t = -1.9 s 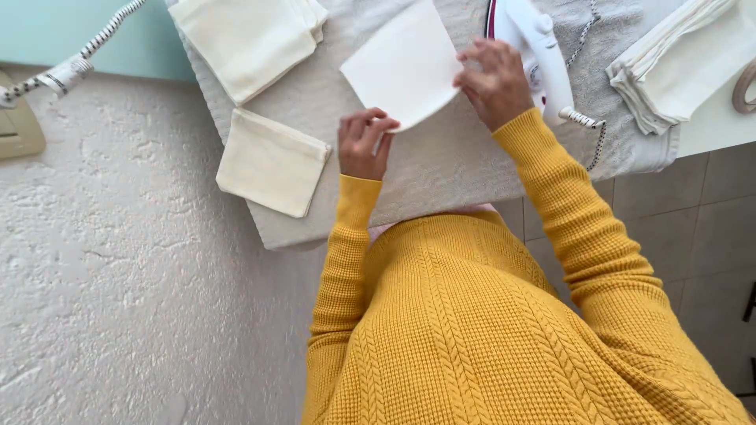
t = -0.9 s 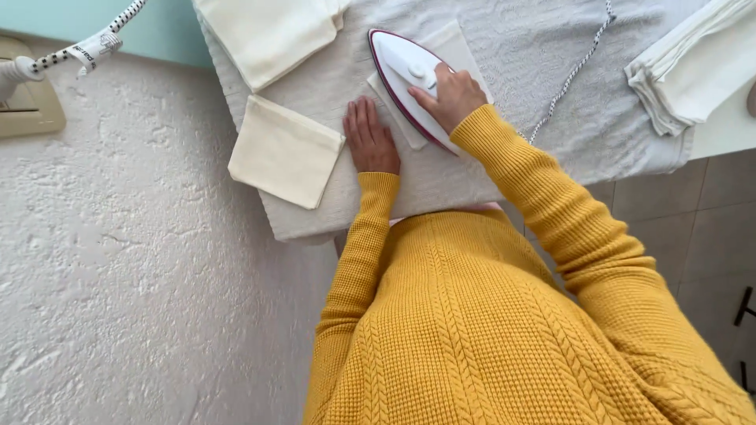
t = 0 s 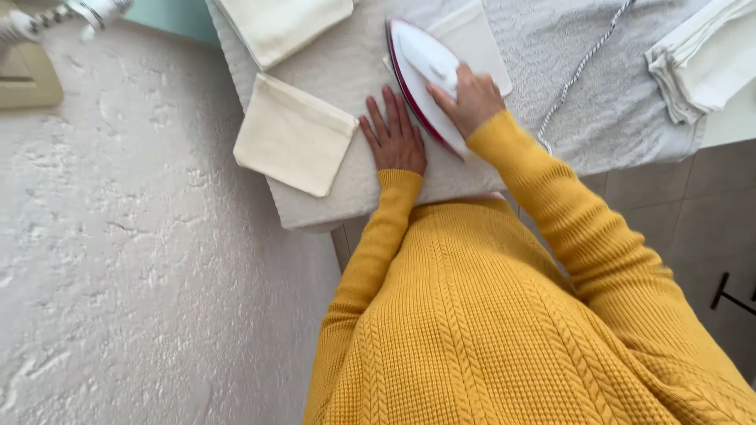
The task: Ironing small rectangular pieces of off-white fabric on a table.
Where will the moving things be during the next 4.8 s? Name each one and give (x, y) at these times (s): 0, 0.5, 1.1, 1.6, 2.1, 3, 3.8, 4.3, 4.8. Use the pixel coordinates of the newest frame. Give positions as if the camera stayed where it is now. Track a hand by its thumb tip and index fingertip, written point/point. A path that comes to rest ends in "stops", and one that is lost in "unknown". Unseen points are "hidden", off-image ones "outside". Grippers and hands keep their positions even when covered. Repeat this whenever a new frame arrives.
white and magenta iron: (435, 87) (429, 72) (434, 86) (430, 73) (437, 60) (456, 66) (466, 62) (471, 56) (477, 50)
off-white fabric rectangle: (458, 59) (458, 59) (458, 59) (458, 59) (458, 59) (437, 69) (438, 71) (438, 67) (444, 65)
left hand: (415, 126)/(394, 94) (415, 122)/(392, 90) (416, 125)/(393, 92) (413, 123)/(392, 91) (414, 127)/(390, 94) (419, 97)/(397, 61) (420, 97)/(397, 63) (417, 95)/(393, 60) (416, 91)/(394, 56)
right hand: (429, 87)/(456, 80) (428, 80)/(456, 74) (430, 87)/(458, 81) (432, 78)/(460, 70) (436, 61)/(465, 51) (450, 59)/(480, 52) (463, 48)/(492, 44) (467, 41)/(495, 37) (474, 34)/(501, 28)

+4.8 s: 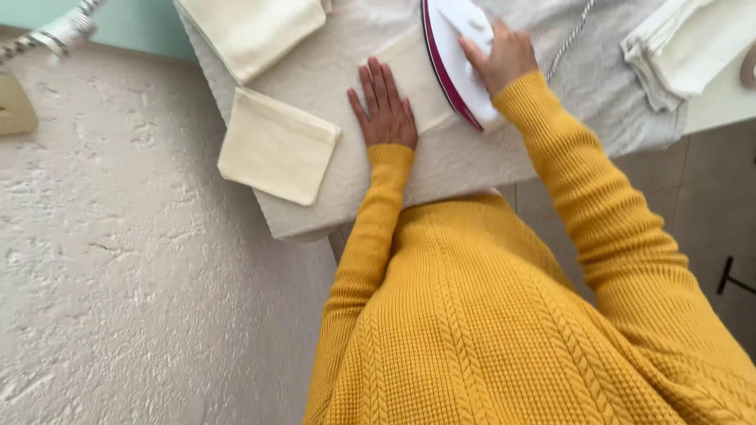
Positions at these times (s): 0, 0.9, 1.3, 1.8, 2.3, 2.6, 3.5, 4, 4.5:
white and magenta iron: (463, 52) (476, 49) (488, 57) (493, 58) (533, 34) (550, 21) stops
off-white fabric rectangle: (425, 71) (428, 70) (430, 81) (430, 79) (413, 94) (431, 115) (411, 108) (348, 169) (229, 166)
left hand: (405, 96)/(380, 62) (407, 99)/(383, 65) (407, 99)/(382, 66) (406, 100)/(382, 67) (380, 79)/(352, 62) (416, 97)/(409, 90) (387, 140)/(350, 121) (360, 168)/(348, 153) (225, 171)/(195, 167)
right hand: (460, 36)/(487, 29) (474, 33)/(500, 22) (484, 35)/(512, 27) (493, 38)/(518, 36) (523, 26)/outside (451, 85)/(436, 40) (387, 86)/(378, 61) (352, 133)/(325, 101) (227, 115)/(183, 75)

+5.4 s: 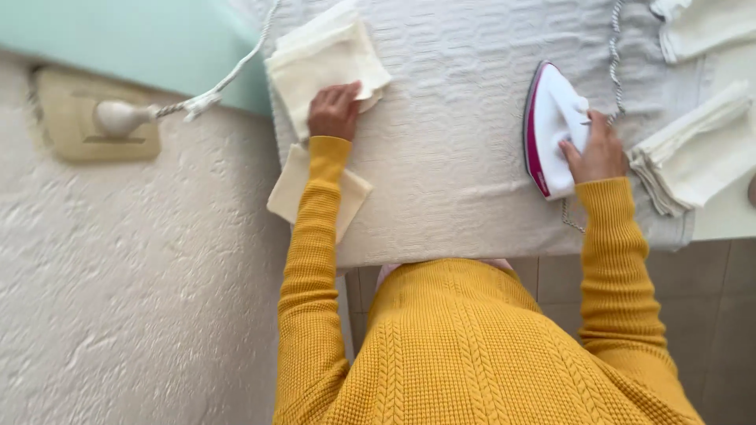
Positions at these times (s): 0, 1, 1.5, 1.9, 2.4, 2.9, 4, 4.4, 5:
white and magenta iron: (560, 130) (486, 143) (450, 133) (440, 141) (425, 127) (428, 126) (430, 127) (445, 145) (442, 143)
off-white fabric rectangle: (328, 78) (448, 148) (440, 129) stops
left hand: (359, 103)/(358, 87) (422, 151)/(387, 127) (402, 169)/(393, 148) (412, 174)/(395, 148) stops
right hand: (564, 144)/(592, 113) (488, 144)/(504, 143) (443, 136)/(466, 134) (432, 140)/(453, 138) (420, 133)/(444, 124) (419, 127)/(442, 116) (424, 130)/(448, 120) (431, 137)/(456, 129) (432, 142)/(457, 136)

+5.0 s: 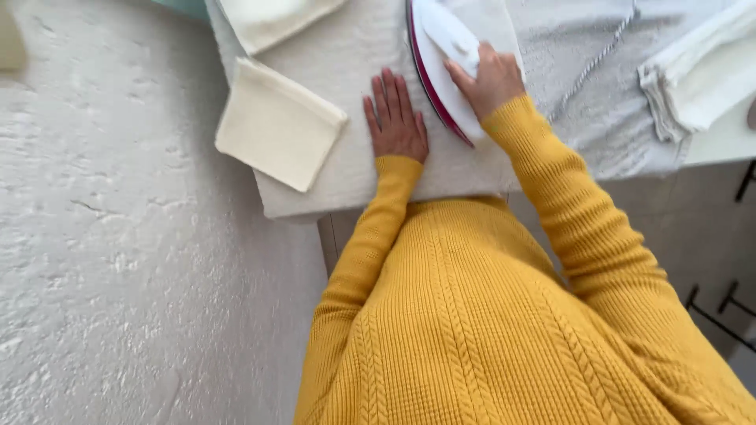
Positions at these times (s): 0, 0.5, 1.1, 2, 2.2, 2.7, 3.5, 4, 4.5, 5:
white and magenta iron: (451, 68) (455, 66) (456, 59) (462, 66) (459, 57) (461, 47) (471, 42) (471, 27) (482, 17) (598, 91)
off-white fabric rectangle: (470, 50) (470, 50) (470, 50) (448, 59) (442, 57) (441, 54) (442, 53) (444, 51) (446, 50) (452, 75)
left hand: (419, 109)/(395, 74) (421, 109)/(397, 72) (420, 110)/(396, 73) (423, 82)/(406, 42) (421, 81)/(403, 39) (420, 79)/(403, 38) (420, 76)/(402, 35) (428, 57)/(409, 16) (433, 54)/(414, 11) (443, 39)/(417, 13)
right hand: (449, 67)/(478, 61) (453, 67)/(482, 59) (455, 55)/(484, 53) (456, 53)/(486, 46) (454, 48)/(485, 44) (461, 45)/(492, 45) (467, 29)/(497, 25) (469, 22)/(499, 23) (483, 6)/(510, 6) (604, 77)/(613, 87)

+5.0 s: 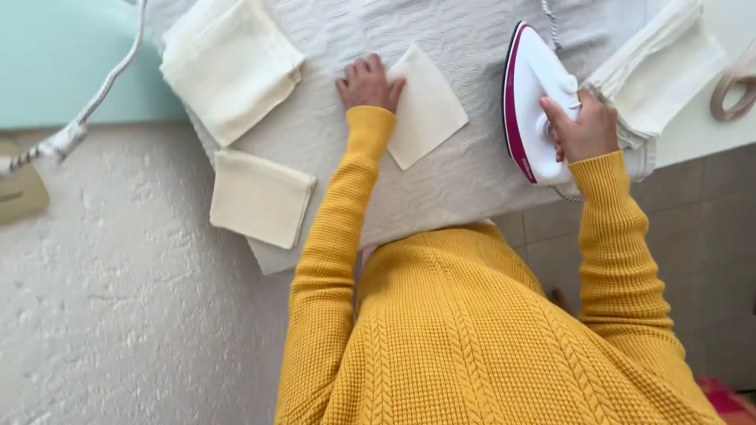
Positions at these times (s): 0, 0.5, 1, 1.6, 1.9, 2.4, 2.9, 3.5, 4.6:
white and magenta iron: (541, 106) (573, 119) (467, 144) (415, 128) (413, 123) (405, 107) (409, 102) (419, 110) (431, 104)
off-white fabric rectangle: (417, 107) (453, 101) (441, 126) (433, 111) (433, 111) (433, 111) (433, 111) (425, 116) (426, 120)
left hand: (402, 78)/(375, 59) (451, 111)/(430, 57) (425, 161)/(411, 129) (384, 159)/(369, 134) (385, 161)/(372, 133) (385, 161)/(373, 133) (386, 160)/(374, 130) (395, 142)/(378, 114) (399, 141)/(377, 112)
right hand: (541, 95)/(556, 101) (574, 120)/(579, 123) (466, 147)/(489, 137) (412, 132)/(440, 124) (410, 123)/(436, 115) (406, 113)/(434, 105) (408, 105)/(436, 95) (415, 104)/(443, 96) (423, 93)/(451, 83)

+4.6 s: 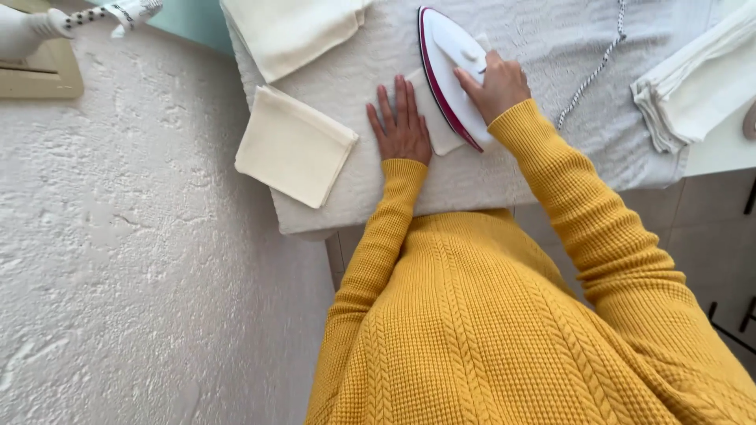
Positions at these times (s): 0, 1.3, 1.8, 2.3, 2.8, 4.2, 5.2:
white and magenta iron: (459, 78) (468, 69) (472, 66) (476, 63) (480, 57) (485, 48) (494, 38)
left hand: (421, 114)/(404, 79) (429, 95)/(414, 62) (428, 97)/(416, 63) (427, 99)/(416, 64) (428, 98)/(418, 62) (445, 83)/(439, 47) (445, 83)/(437, 48)
right hand: (454, 65)/(483, 59) (462, 52)/(489, 47) (469, 51)/(495, 47) (473, 46)/(503, 43) (477, 40)/(507, 39) (483, 33)/(513, 32) (492, 18)/(517, 18)

